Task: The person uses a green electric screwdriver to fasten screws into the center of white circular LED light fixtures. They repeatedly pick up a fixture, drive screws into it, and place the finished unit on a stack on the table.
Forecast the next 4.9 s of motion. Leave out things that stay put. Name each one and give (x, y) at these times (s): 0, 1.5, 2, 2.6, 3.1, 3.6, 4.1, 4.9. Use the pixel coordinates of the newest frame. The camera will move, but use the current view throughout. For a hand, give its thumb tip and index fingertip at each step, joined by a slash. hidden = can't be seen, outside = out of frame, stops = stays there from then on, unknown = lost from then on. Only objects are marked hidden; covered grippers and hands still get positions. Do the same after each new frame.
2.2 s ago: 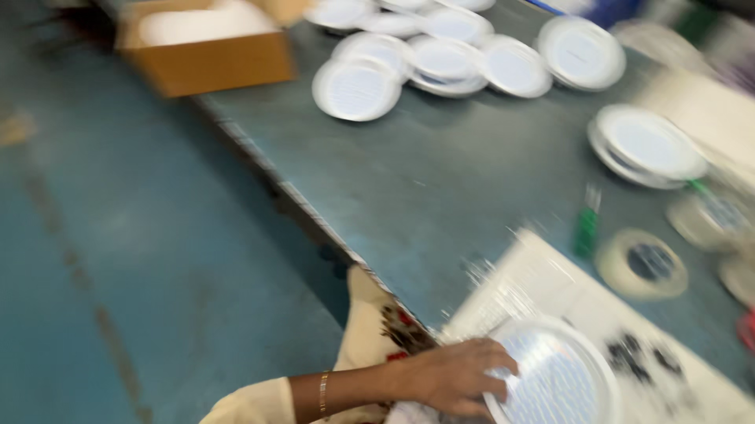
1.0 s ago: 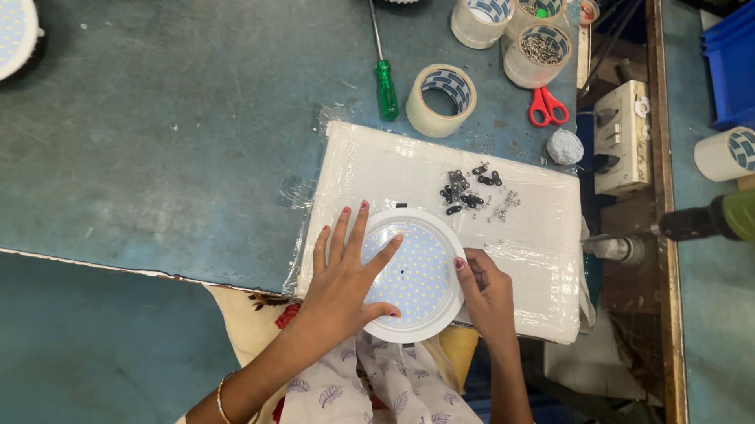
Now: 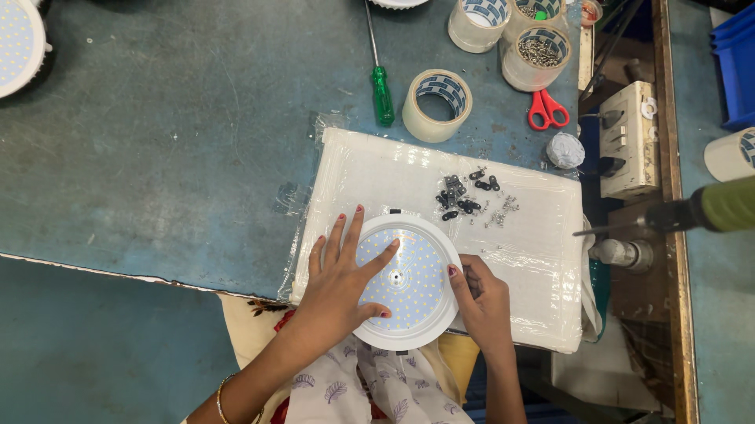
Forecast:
green electric screwdriver: (722, 206) (722, 206) (722, 206) (722, 206) (722, 206) outside outside (705, 247)
left hand: (386, 321)/(401, 242) (366, 309)/(423, 259) (397, 317)/(418, 247) (452, 233)/(455, 230) (474, 216)/(469, 219) (440, 277)/(432, 258) (424, 276)/(421, 231) (414, 309)/(413, 249)
right hand: (450, 269)/(446, 263) (451, 269)/(447, 261) (452, 268)/(448, 263) (513, 267)/(492, 268) outside outside/(727, 207) (752, 216)/(694, 208) (609, 206)/(603, 206)

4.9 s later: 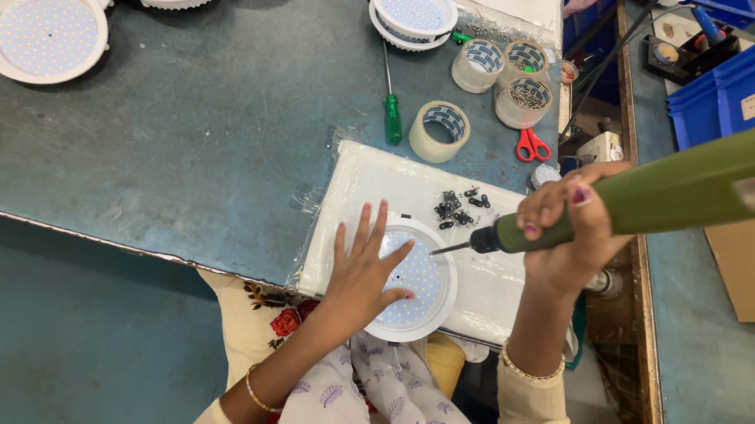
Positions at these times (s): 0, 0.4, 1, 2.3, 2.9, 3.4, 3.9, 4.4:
green electric screwdriver: (643, 198) (608, 192) (601, 199) (739, 249) (647, 234) (587, 194) (540, 174) (525, 168)
left hand: (412, 299)/(415, 243) (404, 308)/(406, 243) (404, 308)/(406, 245) (477, 238)/(475, 235) (426, 279)/(431, 254) (384, 263)/(383, 235) (370, 290)/(373, 266) (370, 288)/(374, 260)
right hand: (580, 186)/(576, 190) (535, 185)/(538, 188) (518, 193)/(522, 194) (703, 232)/(694, 234) (662, 224)/(625, 224) (535, 191)/(522, 185) (456, 177)/(461, 179) (436, 178)/(445, 173)

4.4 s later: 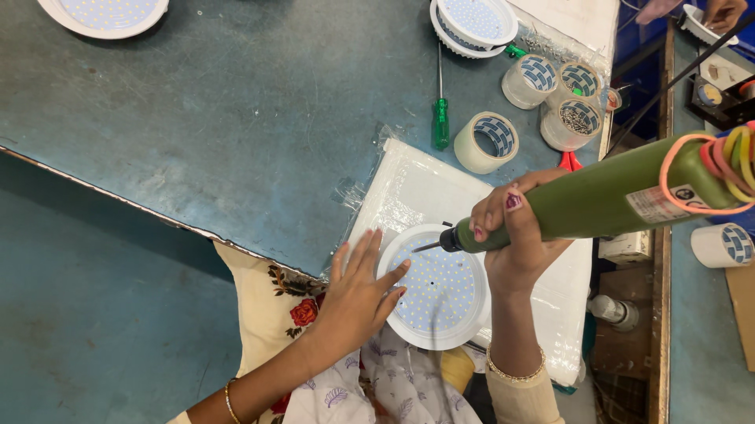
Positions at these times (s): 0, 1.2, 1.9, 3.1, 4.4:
green electric screwdriver: (602, 198) outside outside (680, 299) (601, 317)
left hand: (402, 291)/(408, 263) (462, 234)/(466, 229) (465, 239)/(469, 235) (432, 317)/(433, 306) (398, 259)/(383, 267)
right hand: (515, 195)/(522, 191) outside outside/(738, 275) outside/(653, 291) (626, 386)/(516, 283)

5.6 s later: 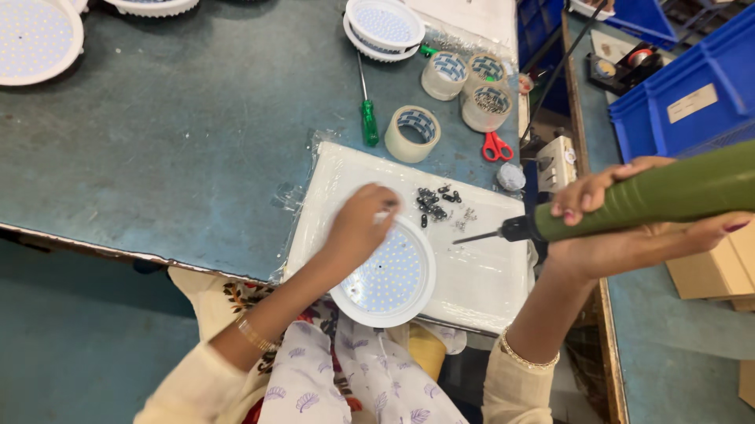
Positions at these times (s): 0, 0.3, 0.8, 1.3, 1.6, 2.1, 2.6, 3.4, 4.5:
green electric screwdriver: (661, 194) (688, 219) (675, 225) (642, 232) (628, 235) (608, 245) (589, 268) (571, 297) (570, 203)
left hand: (395, 213)/(395, 205) (461, 220)/(455, 208) (471, 215)/(465, 212) (439, 279)/(441, 261) (436, 285)/(442, 262) (422, 298)/(437, 276) (404, 306)/(422, 264) (393, 304)/(408, 256) (375, 233)/(359, 226)
right hand: (727, 247)/(613, 192) (744, 267)/(634, 221) (739, 274)/(621, 226) (747, 276)/(619, 231) (736, 281)/(611, 231) (688, 299)/(568, 252) (638, 318)/(546, 265) (615, 364)/(513, 282) (620, 250)/(534, 206)

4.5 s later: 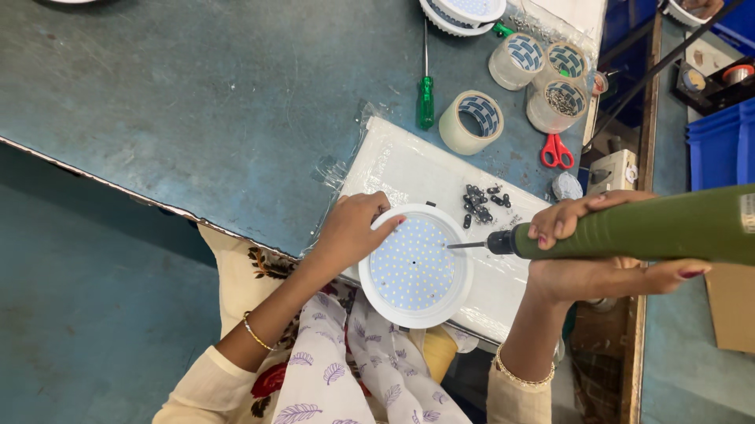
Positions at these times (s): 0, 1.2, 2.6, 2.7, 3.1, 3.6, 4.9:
green electric screwdriver: (643, 228) (639, 209) (584, 202) (580, 196) (622, 245) (599, 295) (595, 300)
left hand: (402, 218)/(386, 207) (401, 214)/(384, 221) (401, 215)/(382, 224) (401, 216)/(381, 224) (404, 211)/(381, 217) stops
right hand: (698, 295)/(593, 223) (681, 271)/(575, 204) (588, 269)/(504, 193) (580, 263)/(501, 188) (666, 322)/(561, 233) (651, 374)/(523, 279) (649, 378)/(525, 284)

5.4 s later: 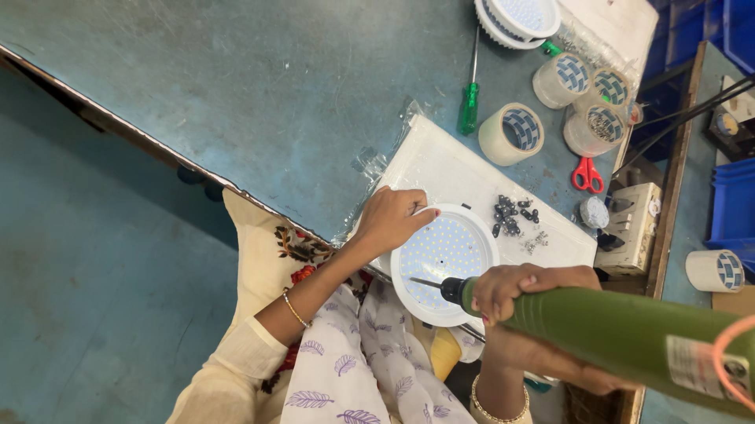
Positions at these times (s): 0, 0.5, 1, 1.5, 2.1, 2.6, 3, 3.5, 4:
white round LED light fixture: (445, 265) (437, 271) (431, 73) (473, 29) stops
white round LED light fixture: hidden outside outside outside (418, 97) (466, 257) (463, 259) (460, 257) (454, 258)
green electric screwdriver: (613, 331) outside outside outside outside outside stops
left hand: (438, 215)/(417, 219) (416, 213)/(405, 204) (394, 58)/(387, 70) outside (335, 148)/(355, 134) (414, 312)/(435, 299) (434, 293)/(454, 227) (420, 287)/(458, 231) (411, 280)/(459, 241)
right hand: (647, 410)/(535, 296) outside/(716, 326) (719, 308)/(670, 332) outside/(698, 285) outside/(738, 286) (493, 258)/(491, 244) (486, 262)/(480, 252) stops

